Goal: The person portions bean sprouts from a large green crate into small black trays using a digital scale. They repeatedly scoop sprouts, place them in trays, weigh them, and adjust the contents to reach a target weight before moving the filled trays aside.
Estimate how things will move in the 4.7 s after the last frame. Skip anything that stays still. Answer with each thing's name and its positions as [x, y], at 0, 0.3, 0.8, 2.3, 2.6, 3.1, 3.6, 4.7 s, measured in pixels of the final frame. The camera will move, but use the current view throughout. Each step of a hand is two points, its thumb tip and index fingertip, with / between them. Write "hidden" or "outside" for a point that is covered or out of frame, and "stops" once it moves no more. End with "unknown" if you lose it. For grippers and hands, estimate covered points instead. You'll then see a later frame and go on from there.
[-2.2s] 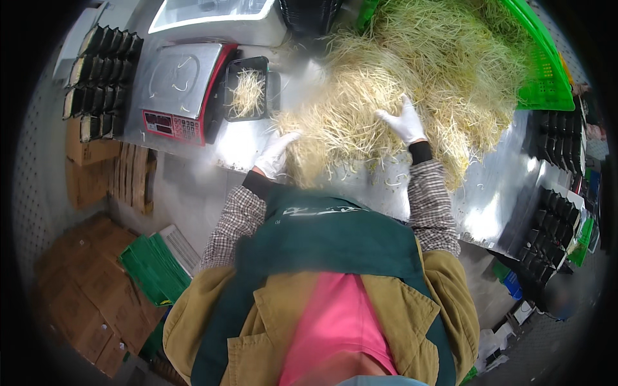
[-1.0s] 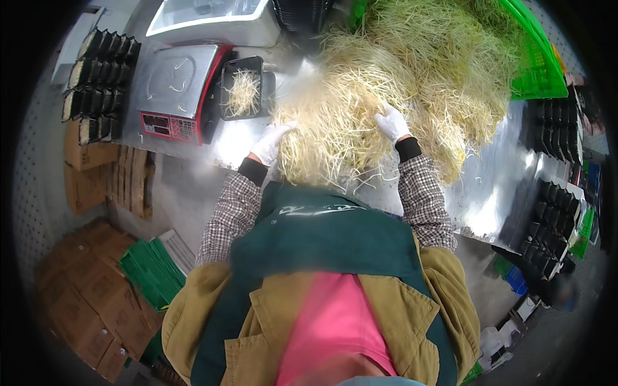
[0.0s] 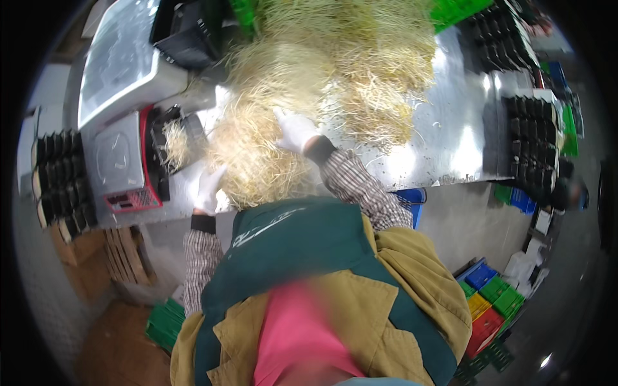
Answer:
pile of pale bean sprouts: [256, 154] [266, 137] stops
clump of yellow bean sprouts: [377, 114] [384, 114] [359, 137] [352, 141] [356, 137] [351, 142] [351, 141] [341, 136]
left hand: [225, 167]/[225, 157] [236, 155]/[232, 149] [347, 134]/[351, 135] [336, 136]/[339, 130] [315, 133]/[315, 125] [323, 131]/[325, 127] [307, 120]/[302, 109] [314, 126]/[315, 114]
right hand: [278, 138]/[280, 113] [391, 90]/[398, 86] [362, 145]/[375, 120] [358, 144]/[364, 121] [378, 147]/[387, 130] [368, 146]/[379, 128] [380, 147]/[392, 131] [369, 139]/[376, 125]

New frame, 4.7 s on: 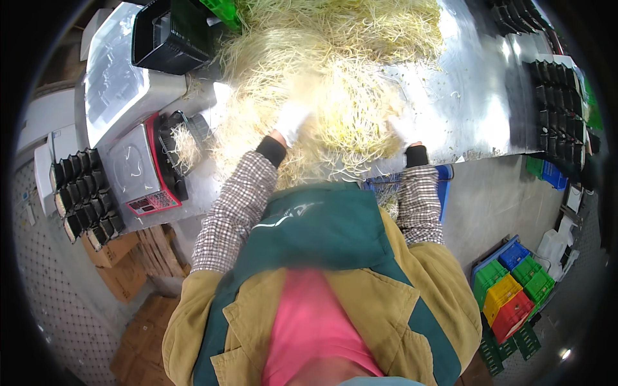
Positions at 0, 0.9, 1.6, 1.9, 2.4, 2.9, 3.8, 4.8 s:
pile of pale bean sprouts: [251, 125] [251, 125] [251, 125] [251, 125] [251, 125] [269, 134] [254, 135] [250, 134]
clump of yellow bean sprouts: [350, 116] [347, 121] [349, 111] [339, 99] [305, 110] hidden hidden hidden
left hand: [318, 109]/[319, 96] [331, 101]/[337, 98] [317, 118]/[317, 101] [326, 101]/[319, 95] [215, 174]/[218, 165] [244, 155]/[242, 146] [240, 156]/[237, 155] [232, 149]/[247, 141]
right hand: [381, 115]/[387, 100] [363, 107]/[367, 92] [381, 103]/[395, 91] [334, 102]/[341, 71] [326, 95]/[334, 77] [283, 119]/[284, 86] [254, 159]/[260, 137] [245, 174]/[252, 127]

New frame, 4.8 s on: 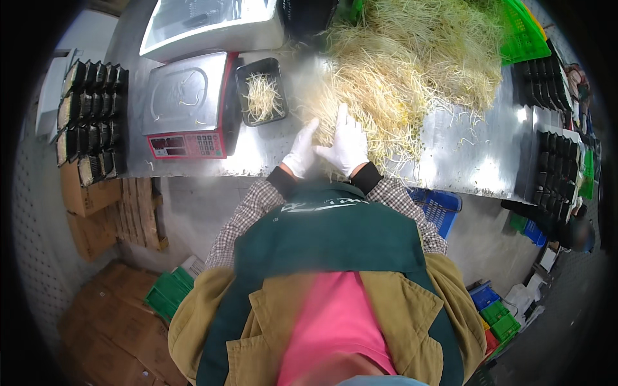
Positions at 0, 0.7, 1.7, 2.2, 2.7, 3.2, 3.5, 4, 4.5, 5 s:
pile of pale bean sprouts: [367, 111] [368, 110] [371, 95] stops
handful of bean sprouts: hidden hidden [334, 126] [321, 133] [327, 131] [347, 132] [354, 132] [318, 110] [307, 119] [317, 106]
left hand: [314, 120]/[323, 120] [322, 158]/[337, 117] [316, 125]/[315, 103] [304, 143]/[312, 112] [309, 131]/[311, 118] [324, 135]/[325, 118] [323, 136]/[324, 123] [284, 147]/[288, 128] [312, 140]/[314, 140] [269, 65]/[269, 66]
right hand: [318, 149]/[345, 108] [340, 161]/[338, 122] [372, 121]/[371, 99] [342, 137]/[334, 110] [356, 129]/[342, 100] [369, 135]/[358, 118] [395, 133]/[394, 128] [333, 124]/[333, 92] [313, 139]/[306, 104] [327, 126]/[330, 89]

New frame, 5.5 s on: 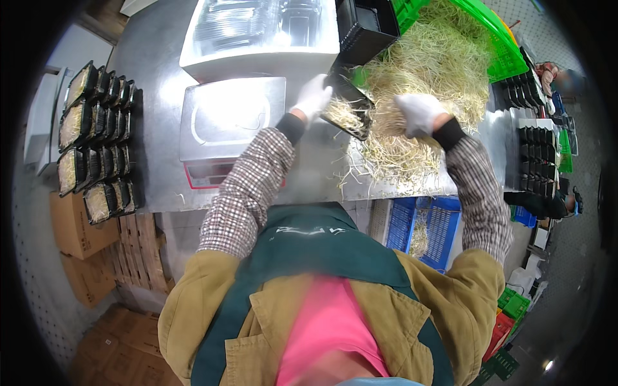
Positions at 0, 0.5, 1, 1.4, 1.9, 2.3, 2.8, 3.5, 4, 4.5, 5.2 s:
small black plastic tray: [346, 108] [266, 122] [256, 127] stops
handful of bean sprouts: [391, 116] [265, 116] [252, 128] [262, 127] [274, 120] [264, 123] stops
small tuft of bean sprouts: hidden hidden hidden hidden [303, 105] [391, 93] [309, 52] [371, 16] stops
left hand: [330, 86]/[329, 79] [248, 123]/[237, 110] [251, 142]/[243, 105] [251, 106]/[242, 89] [265, 117]/[261, 100] [221, 98]/[225, 87] [232, 90]/[234, 90] [271, 128]/[267, 97] [273, 136]/[275, 104] [271, 135]/[274, 103] [269, 137]/[267, 112]
right hand: [406, 130]/[403, 108] [249, 129]/[239, 113] [266, 137]/[247, 106] [258, 137]/[236, 95] [312, 107]/[309, 104] [405, 95]/[402, 88] [325, 61]/[320, 49] [282, 130]/[268, 86] [317, 108]/[315, 107] [321, 95]/[317, 86] [247, 99]/[241, 99]

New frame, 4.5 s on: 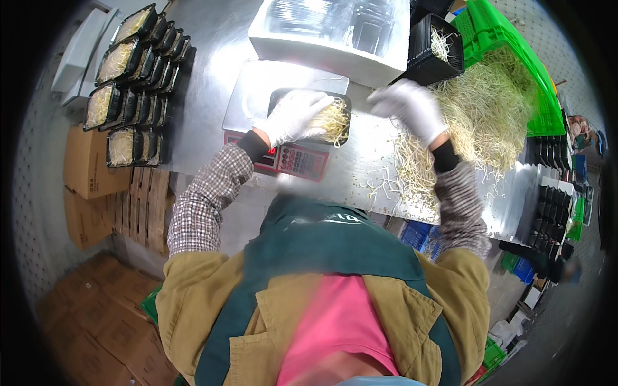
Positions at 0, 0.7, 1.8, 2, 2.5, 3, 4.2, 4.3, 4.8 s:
clear plastic lid: hidden hidden hidden [363, 25] [358, 30] [377, 23] [315, 107] [313, 109] [316, 116]
left hand: [322, 129]/[334, 99] [321, 131]/[326, 105] [201, 141]/[197, 127] [226, 126]/[222, 112] [328, 53]/[315, 33] [354, 13]/[327, 4] [309, 93]/[307, 79] [308, 97]/[303, 85] [307, 104]/[297, 87]
right hand: [383, 106]/[382, 96] [307, 87]/[302, 85] [374, 23]/[376, 20] [384, 13]/[383, 11] [378, 21]/[378, 22] [400, 4]/[402, 6] [346, 88]/[348, 86] [344, 90]/[345, 89] [341, 108]/[351, 103]

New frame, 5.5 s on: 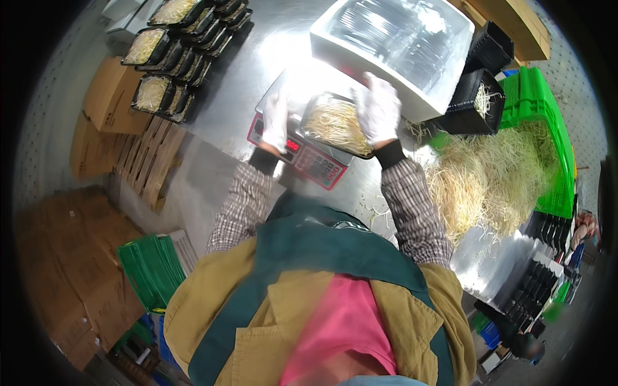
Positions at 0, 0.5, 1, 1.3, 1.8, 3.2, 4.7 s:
small black plastic tray: [338, 125] [335, 124] [140, 92] stops
clear plastic lid: [338, 124] [336, 122] [138, 91] stops
pile of pale bean sprouts: [454, 193] [454, 193] [454, 193] [454, 193] [450, 212] [437, 207] [434, 204]
handful of bean sprouts: [338, 125] [328, 126] [137, 93] stops
left hand: [292, 95]/[296, 98] [325, 134]/[323, 133] [126, 105]/[127, 105] [127, 109]/[134, 113] [403, 202]/[410, 172] [418, 192]/[412, 182] [420, 190]/[420, 179]
right hand: [354, 92]/[369, 79] [334, 88]/[339, 80] [353, 135]/[353, 127] [391, 167]/[395, 159] [428, 228]/[462, 226] [431, 203]/[437, 196] [429, 200]/[433, 187]

